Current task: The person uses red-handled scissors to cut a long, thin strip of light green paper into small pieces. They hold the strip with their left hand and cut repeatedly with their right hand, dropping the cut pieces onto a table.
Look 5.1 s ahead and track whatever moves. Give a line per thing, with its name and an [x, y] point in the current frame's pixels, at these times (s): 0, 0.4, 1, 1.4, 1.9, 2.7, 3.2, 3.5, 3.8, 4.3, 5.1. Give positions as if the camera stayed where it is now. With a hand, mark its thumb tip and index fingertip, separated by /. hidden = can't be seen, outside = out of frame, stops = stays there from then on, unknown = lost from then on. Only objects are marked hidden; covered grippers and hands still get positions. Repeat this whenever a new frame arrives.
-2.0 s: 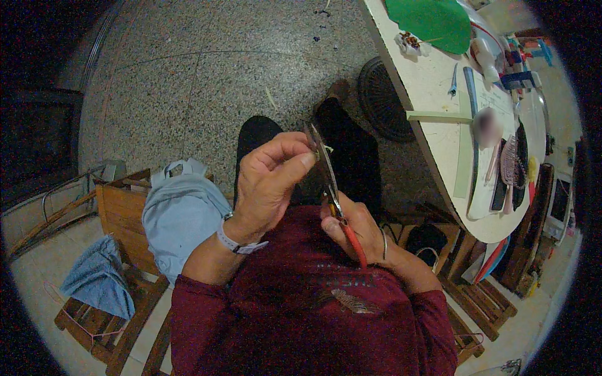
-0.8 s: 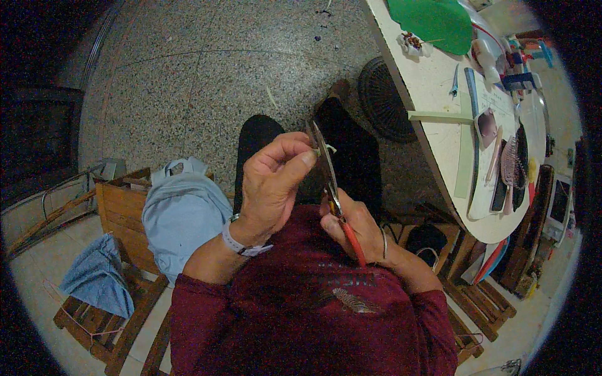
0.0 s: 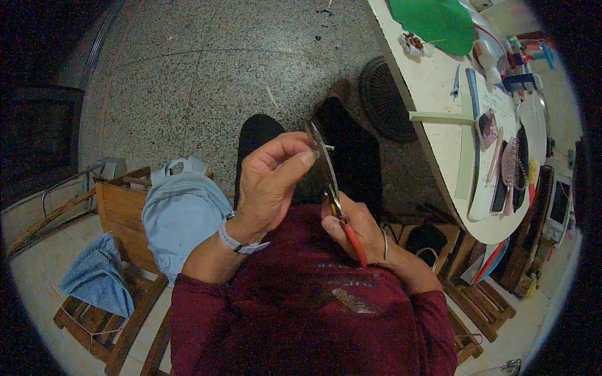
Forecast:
red-handled scissors: [336, 200] [334, 200] [332, 203] [331, 202] [330, 202] [329, 201] [329, 201] [329, 201] [329, 200] [331, 197] [354, 180]
small light green paper piece: [317, 153] [313, 155] [306, 157] [305, 157] [302, 157] [300, 155] [301, 155] [300, 154] [301, 154] [299, 152] hidden
left hand: [305, 155]/[308, 150] [304, 158]/[306, 154] [298, 159]/[300, 156] [295, 158]/[294, 160] [293, 158]/[290, 160] [293, 156]/[289, 161] [292, 156]/[290, 160] [292, 155]/[289, 159] [291, 154]/[289, 158] [291, 154]/[289, 154] [329, 40]/[326, 41]
right hand: [318, 224]/[333, 213] [318, 226]/[331, 216] [317, 230]/[325, 216] [318, 227]/[328, 216] [316, 228]/[327, 215] [316, 226]/[329, 216] [316, 227]/[328, 216] [316, 226]/[329, 215] [316, 225]/[330, 215] [318, 223]/[327, 218] [349, 186]/[349, 189]

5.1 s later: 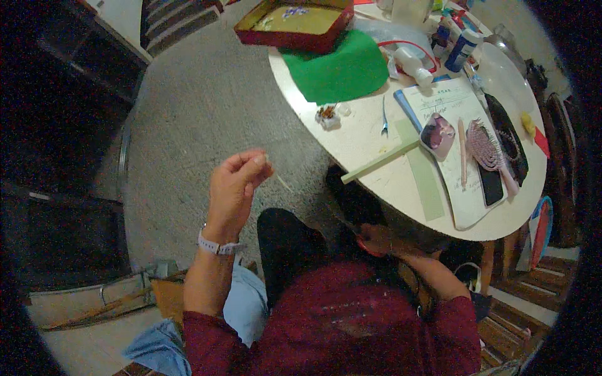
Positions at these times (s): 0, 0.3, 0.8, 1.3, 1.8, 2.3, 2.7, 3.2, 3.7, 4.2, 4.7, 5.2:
red-handled scissors: [357, 235] [351, 235] [348, 235] [346, 235] [348, 232] [351, 233] [377, 245] [370, 243] [368, 243] stops
long thin light green paper strip: [382, 162] [382, 162] [382, 162] [382, 162] [378, 161] [380, 158] [363, 159] [366, 171] stops
left hand: [259, 158]/[262, 155] [263, 65]/[262, 67] [280, 7]/[276, 11] [268, 34]/[266, 36] [335, 188]/[329, 182] [338, 179]/[339, 181] [320, 183]/[323, 183] [325, 194]/[329, 194] stops
right hand: [353, 242]/[357, 244] [352, 244]/[358, 241] [352, 247]/[357, 243] [351, 247]/[357, 243] [351, 246]/[356, 236] [360, 243]/[365, 231] [374, 266]/[382, 260] [362, 259]/[370, 255] [359, 260]/[367, 257] stops

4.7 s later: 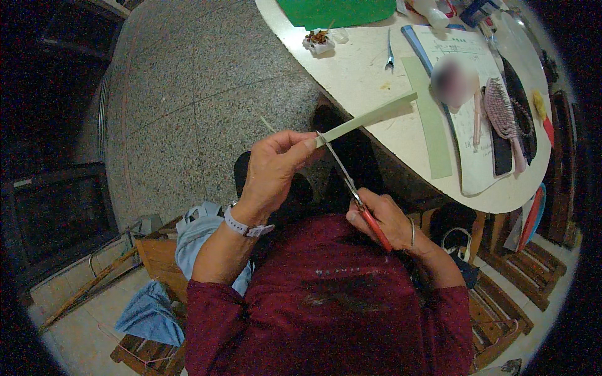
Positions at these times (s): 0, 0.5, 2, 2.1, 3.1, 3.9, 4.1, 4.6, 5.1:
red-handled scissors: [357, 199] [356, 197] [376, 177] [379, 177] [408, 156] [385, 192] [368, 200] [369, 162] [345, 159]
long thin light green paper strip: [367, 118] [365, 116] [389, 105] stops
small light green paper piece: hidden hidden [337, 118] [337, 118] hidden [339, 104] [341, 117] [326, 176] [315, 187]
left hand: [311, 139]/[318, 140] [311, 136]/[318, 139] [332, 117]/[337, 118] [332, 117]/[337, 119] [370, 148]/[371, 141] [356, 121]/[359, 111] [338, 121]/[340, 116] [317, 176]/[323, 173] [305, 189]/[311, 182]
right hand: [347, 217]/[360, 211] [350, 214]/[357, 211] [370, 196]/[380, 198] [372, 195]/[381, 198] [400, 194]/[402, 197] [376, 231]/[383, 225] [360, 230]/[368, 223] [345, 198]/[352, 193] [322, 190]/[331, 192]

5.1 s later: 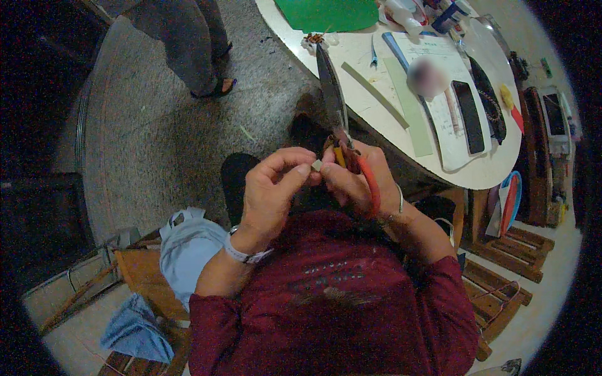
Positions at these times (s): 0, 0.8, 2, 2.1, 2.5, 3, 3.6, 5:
red-handled scissors: [343, 139] [320, 151] [311, 187] [311, 187] [311, 187] [312, 188] [313, 190] [313, 193]
small light green paper piece: [317, 165] [310, 181] [275, 150] [275, 151] [277, 152] [278, 154] [278, 155] [278, 159]
left hand: [308, 167]/[313, 162] [302, 181]/[303, 178] [264, 156]/[269, 151] [265, 156]/[269, 150] [267, 157]/[271, 152] [270, 158]/[272, 153] [275, 162]/[278, 152] [271, 164]/[275, 159]
right hand: [324, 167]/[331, 171] [315, 184]/[323, 178] [302, 212]/[308, 197] [301, 211]/[309, 197] [300, 212]/[309, 199] [302, 212]/[310, 204] [301, 216]/[311, 203] [302, 218]/[310, 205]

